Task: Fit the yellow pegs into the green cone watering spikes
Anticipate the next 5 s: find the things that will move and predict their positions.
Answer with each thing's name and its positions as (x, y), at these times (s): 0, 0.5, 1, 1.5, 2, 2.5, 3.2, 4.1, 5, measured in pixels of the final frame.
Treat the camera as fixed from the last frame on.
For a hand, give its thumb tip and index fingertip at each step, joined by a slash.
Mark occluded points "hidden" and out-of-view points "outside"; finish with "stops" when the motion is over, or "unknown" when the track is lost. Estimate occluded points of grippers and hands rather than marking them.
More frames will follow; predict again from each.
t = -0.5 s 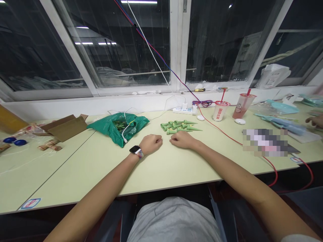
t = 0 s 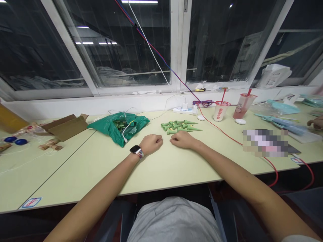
green cone watering spike with thin tube: (172, 132) (172, 132) (172, 132) (172, 132) (170, 136) (171, 137) (165, 145) (165, 143) (153, 128)
left hand: (162, 140)/(156, 144) (161, 140)/(157, 145) (161, 140)/(157, 145) (161, 140)/(162, 136) (161, 140)/(163, 133) (166, 137)/(164, 140) (167, 134)/(168, 133) (167, 135)/(168, 127) (155, 123)/(153, 121)
right hand: (172, 140)/(178, 144) (172, 140)/(177, 145) (172, 140)/(177, 145) (172, 135)/(172, 135) (174, 135)/(173, 135) (171, 138)/(173, 137) (166, 138)/(170, 137) (166, 134)/(169, 139) (188, 114)/(190, 119)

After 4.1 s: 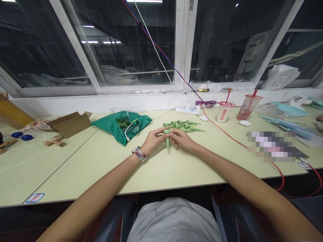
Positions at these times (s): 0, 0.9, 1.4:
green cone watering spike with thin tube: (168, 143) (155, 127) (183, 140)
left hand: (170, 135)/(170, 127) (157, 122)/(155, 120) (183, 139)/(178, 135)
right hand: (168, 134)/(172, 139) (192, 114)/(193, 119) (186, 118)/(190, 119)

